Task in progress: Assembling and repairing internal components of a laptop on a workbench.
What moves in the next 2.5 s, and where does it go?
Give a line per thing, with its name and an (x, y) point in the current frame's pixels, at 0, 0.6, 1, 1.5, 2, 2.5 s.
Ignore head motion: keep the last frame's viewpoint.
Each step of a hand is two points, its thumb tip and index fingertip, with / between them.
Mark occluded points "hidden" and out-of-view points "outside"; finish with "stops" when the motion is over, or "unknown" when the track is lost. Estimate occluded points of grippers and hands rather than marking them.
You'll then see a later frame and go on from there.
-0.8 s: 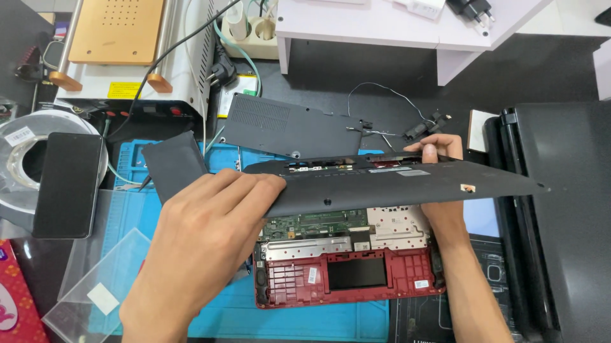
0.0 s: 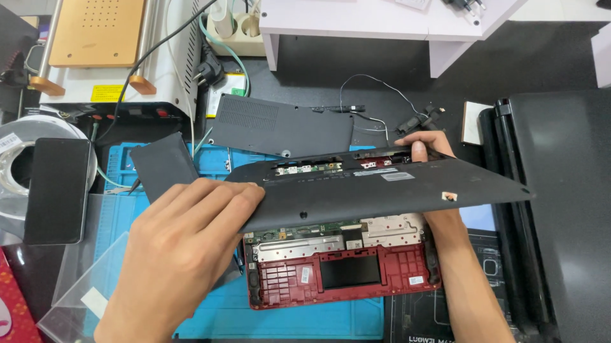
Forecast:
black laptop bottom cover: (361, 189) (350, 232) (346, 241) (337, 236) (335, 235) (336, 243)
left hand: (241, 224)/(253, 192) (242, 293)/(257, 253) (249, 315)/(265, 271) (280, 313)/(279, 284) (264, 243)/(235, 213) (245, 237)/(212, 203)
right hand: (416, 143)/(405, 141) (410, 156)/(399, 150) (413, 177)/(415, 148) (402, 174)/(406, 147) (415, 171)/(412, 146) (442, 164)/(426, 148)

